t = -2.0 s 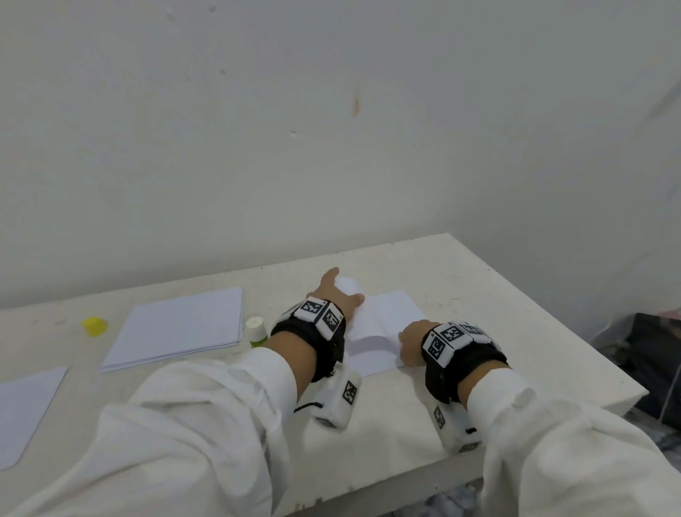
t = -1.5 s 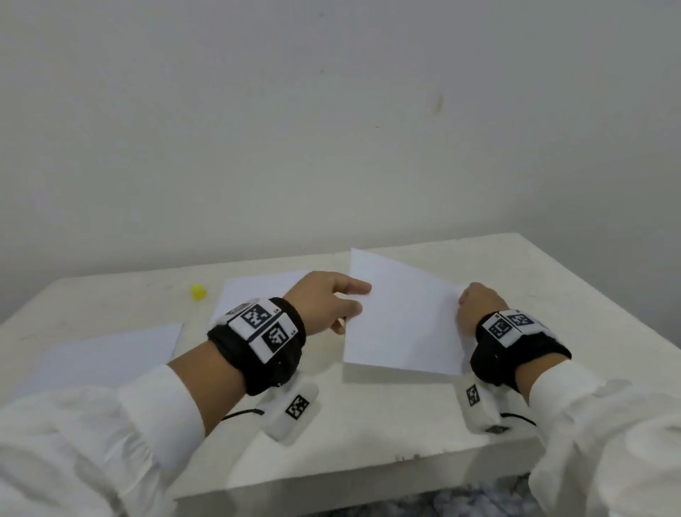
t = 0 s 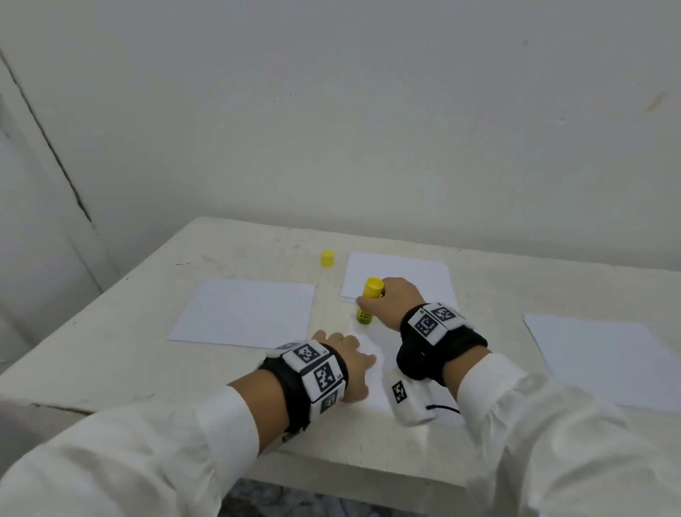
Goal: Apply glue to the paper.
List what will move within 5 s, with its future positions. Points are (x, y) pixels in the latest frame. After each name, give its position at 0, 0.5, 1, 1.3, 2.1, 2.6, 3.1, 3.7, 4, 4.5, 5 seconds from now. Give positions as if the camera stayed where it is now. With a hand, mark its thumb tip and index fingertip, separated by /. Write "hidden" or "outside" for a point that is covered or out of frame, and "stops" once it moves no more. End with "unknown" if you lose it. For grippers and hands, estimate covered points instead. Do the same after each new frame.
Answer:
yellow glue stick: (369, 301) (421, 308) (465, 306) (368, 315) (405, 371) (510, 369) (482, 323) (494, 341) (509, 376) (524, 313) (523, 336)
left hand: (363, 385)/(372, 352) (350, 380)/(360, 346) (349, 384)/(353, 320) (344, 404)/(353, 320) (340, 396)/(351, 318) (337, 401)/(351, 320) (372, 396)/(369, 317) (462, 403)/(447, 340) (459, 394)/(451, 335) (455, 394)/(450, 341) (442, 381)/(443, 356)
right hand: (360, 298)/(380, 306) (413, 307)/(432, 311) (456, 309)/(471, 314) (357, 319)/(376, 323) (395, 376)/(419, 378) (498, 372)/(514, 377) (473, 323)/(493, 328) (480, 341)/(508, 347) (492, 379)/(523, 383) (522, 323)/(517, 308) (516, 347)/(524, 332)

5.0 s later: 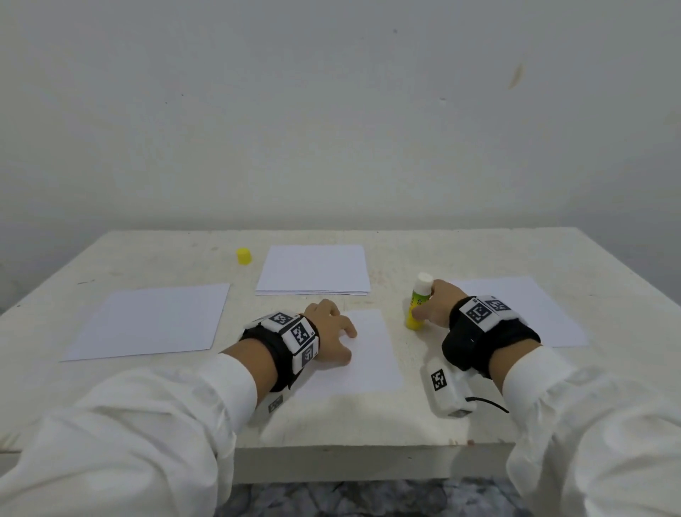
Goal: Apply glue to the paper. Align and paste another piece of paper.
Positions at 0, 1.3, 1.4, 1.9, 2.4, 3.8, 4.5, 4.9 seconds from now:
white paper sheet: (154, 320) (154, 320) (154, 320) (155, 322) (142, 312) (315, 349) (320, 347) (321, 347)
left hand: (348, 355)/(353, 332) (109, 348)/(113, 323) (110, 347)/(115, 323) (107, 350)/(116, 322) (113, 347)/(117, 321) (261, 371)/(267, 354) stops
right hand: (413, 312)/(423, 298) (177, 335)/(214, 322) (180, 341)/(216, 325) (180, 342)/(224, 310) (171, 319)/(181, 306) (368, 365)/(376, 356) (376, 365)/(387, 361) (388, 373)/(391, 357)

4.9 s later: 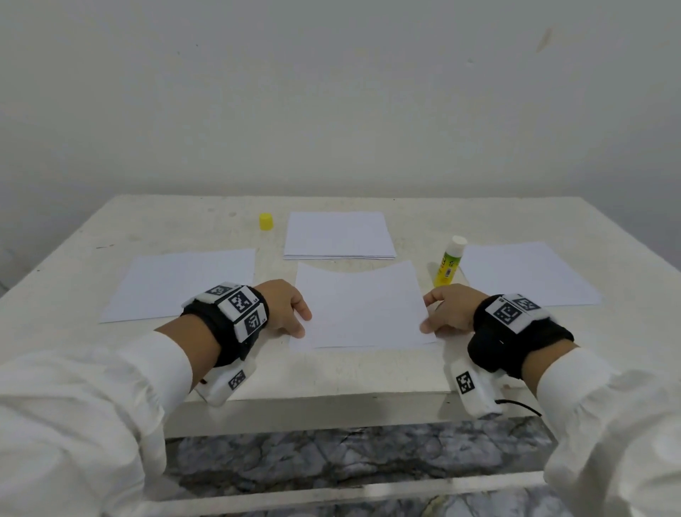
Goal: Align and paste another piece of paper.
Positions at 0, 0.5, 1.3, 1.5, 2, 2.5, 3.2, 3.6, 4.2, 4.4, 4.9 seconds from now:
left hand: (303, 333)/(307, 319) (302, 333)/(307, 319) (302, 334)/(308, 321) (302, 334)/(308, 320) (302, 328)/(308, 317) (302, 331)/(308, 318) (300, 343)/(307, 304) (303, 343)/(303, 285) (301, 342)/(301, 279) (316, 341)/(308, 284) (367, 348)/(366, 274)
right hand: (424, 330)/(424, 316) (427, 336)/(419, 313) (423, 337)/(418, 315) (424, 338)/(419, 315) (426, 337)/(420, 315) (424, 339)/(418, 315) (424, 335)/(423, 286) (320, 343)/(334, 305) (394, 341)/(398, 278) stops

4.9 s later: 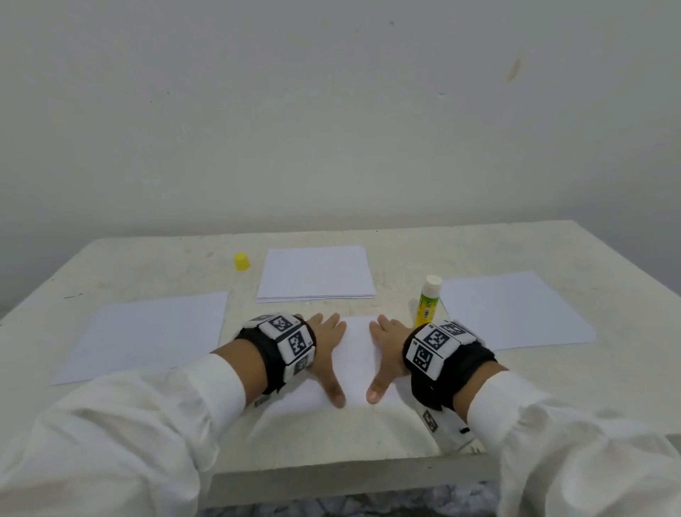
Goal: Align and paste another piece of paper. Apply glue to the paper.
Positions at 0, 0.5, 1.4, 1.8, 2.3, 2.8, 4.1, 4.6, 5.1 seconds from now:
white paper sheet: (356, 360) (356, 360) (356, 360) (331, 359) (316, 325) (313, 265) (310, 271) stops
white paper sheet: (514, 309) (514, 309) (514, 309) (514, 309) (514, 309) (514, 309) (514, 309) (514, 309) (534, 307)
left hand: (340, 402)/(342, 316) (262, 406)/(275, 318) (264, 406)/(272, 327) (291, 372)/(278, 301) (249, 329)/(264, 315) (271, 275)/(270, 258) (534, 356)/(511, 349) (518, 334)/(478, 312) (509, 325)/(468, 302)
right hand: (367, 396)/(373, 319) (368, 401)/(337, 338) (384, 395)/(369, 318) (384, 397)/(374, 326) (354, 348)/(367, 304) (347, 286)/(356, 285) (557, 324)/(552, 316) (564, 343)/(576, 346) (556, 328)/(553, 324)

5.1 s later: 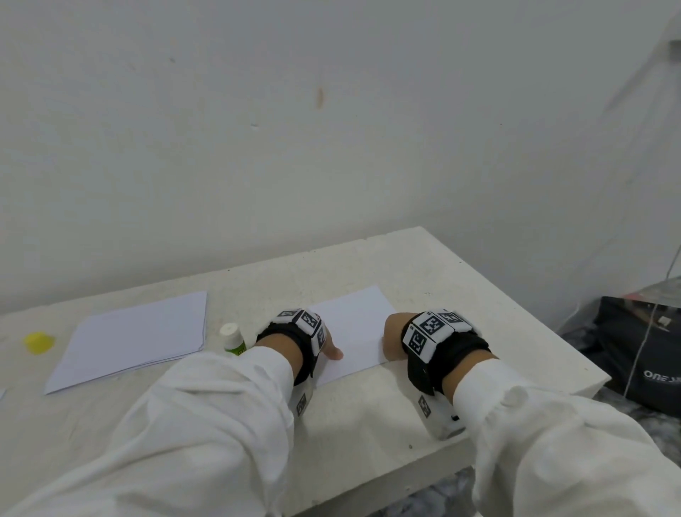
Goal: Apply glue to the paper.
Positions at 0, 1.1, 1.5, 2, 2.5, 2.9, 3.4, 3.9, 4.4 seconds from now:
yellow glue stick: (233, 340) (233, 340) (236, 355) (194, 342) (41, 387) outside (143, 375) outside outside
white paper sheet: (353, 330) (237, 221) (113, 354) (145, 444) (167, 433) stops
left hand: (340, 352)/(308, 333) (198, 247)/(184, 214) (41, 390)/(41, 362) (33, 486)/(56, 440) outside/(58, 466) outside/(57, 468) outside/(58, 449) outside/(37, 430) outside/(27, 453)
right hand: (393, 341)/(395, 336) (318, 365)/(333, 344) (231, 377)/(254, 338) (193, 339)/(209, 339) (44, 383)/(79, 385) (13, 412)/(33, 407) (156, 369)/(168, 372) (5, 430)/(35, 414) outside

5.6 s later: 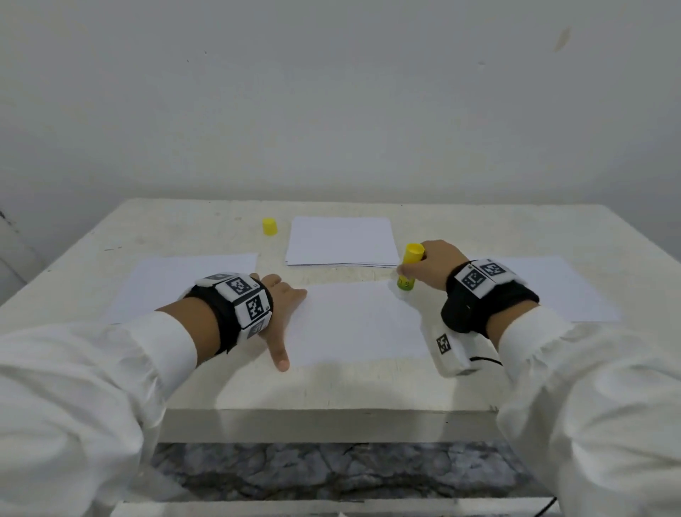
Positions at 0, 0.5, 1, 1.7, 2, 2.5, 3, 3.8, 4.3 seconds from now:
yellow glue stick: (410, 267) (409, 268) (427, 306) (447, 259) (447, 273) stops
left hand: (295, 368)/(296, 302) (385, 333)/(374, 302) (384, 330)/(378, 292) (384, 329)/(381, 301) (377, 314)/(379, 305) (301, 295)/(281, 296) (145, 302)/(156, 286) (148, 302)/(159, 286) (143, 305)/(155, 291)
right hand: (400, 266)/(418, 271) (398, 270)/(416, 269) (411, 310)/(432, 308) (437, 274)/(442, 256) (441, 287)/(444, 271) (416, 316)/(437, 324) (223, 299)/(251, 288) (216, 306)/(251, 281) (213, 311)/(226, 266)

